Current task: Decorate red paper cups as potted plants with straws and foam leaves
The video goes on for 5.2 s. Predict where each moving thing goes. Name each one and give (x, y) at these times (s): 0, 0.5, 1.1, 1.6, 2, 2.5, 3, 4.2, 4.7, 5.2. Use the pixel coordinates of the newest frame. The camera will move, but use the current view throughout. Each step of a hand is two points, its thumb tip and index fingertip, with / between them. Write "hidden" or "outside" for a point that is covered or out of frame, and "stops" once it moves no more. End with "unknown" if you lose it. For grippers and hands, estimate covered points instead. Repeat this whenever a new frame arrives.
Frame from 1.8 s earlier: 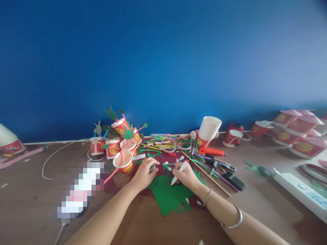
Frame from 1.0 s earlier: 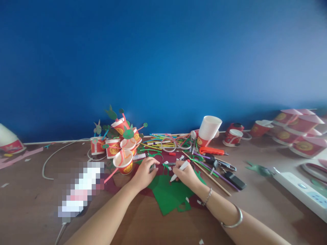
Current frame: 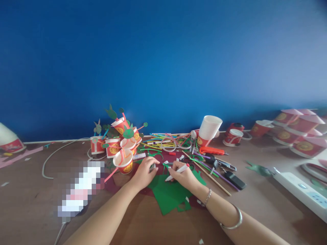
white marker with red end: (177, 173) (177, 174) (177, 173) (177, 173) (177, 174) (177, 173) (178, 173) (187, 164) (177, 170) (174, 173)
green foam sheet: (172, 191) (172, 191) (172, 191) (172, 191) (172, 191) (172, 191) (172, 191) (178, 184) stops
dark marker cap: (152, 167) (152, 167) (152, 167) (152, 166) (152, 166) (152, 167) (152, 167) (147, 163) (148, 164) hidden
left hand: (156, 168)/(160, 165) (156, 168)/(160, 165) (157, 167)/(160, 165) (157, 168)/(160, 165) (157, 168)/(160, 166) (157, 168)/(160, 165) (157, 168)/(160, 165) (149, 164)/(154, 160) (151, 163)/(155, 163) (150, 161)/(155, 162)
right hand: (169, 170)/(175, 174) (169, 171)/(175, 175) (169, 171)/(175, 174) (169, 170)/(176, 174) (169, 172)/(176, 175) (169, 171)/(175, 174) (170, 171)/(176, 174) (180, 156)/(185, 166) (168, 168)/(172, 171) (166, 171)/(170, 175)

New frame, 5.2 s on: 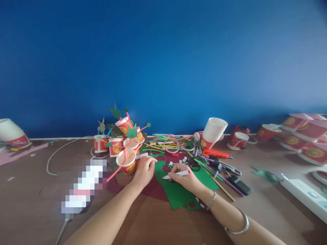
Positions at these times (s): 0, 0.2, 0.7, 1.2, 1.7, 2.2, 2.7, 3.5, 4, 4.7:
white marker with red end: (177, 175) (177, 175) (176, 175) (176, 174) (178, 174) (179, 175) (179, 175) (177, 175) (184, 169) (182, 172)
right hand: (169, 173)/(173, 177) (169, 173)/(173, 177) (169, 174)/(172, 177) (169, 172)/(172, 176) (170, 172)/(174, 176) (171, 172)/(175, 176) (171, 173)/(175, 177) (170, 174)/(173, 178) (176, 164)/(180, 171) (174, 167)/(180, 174)

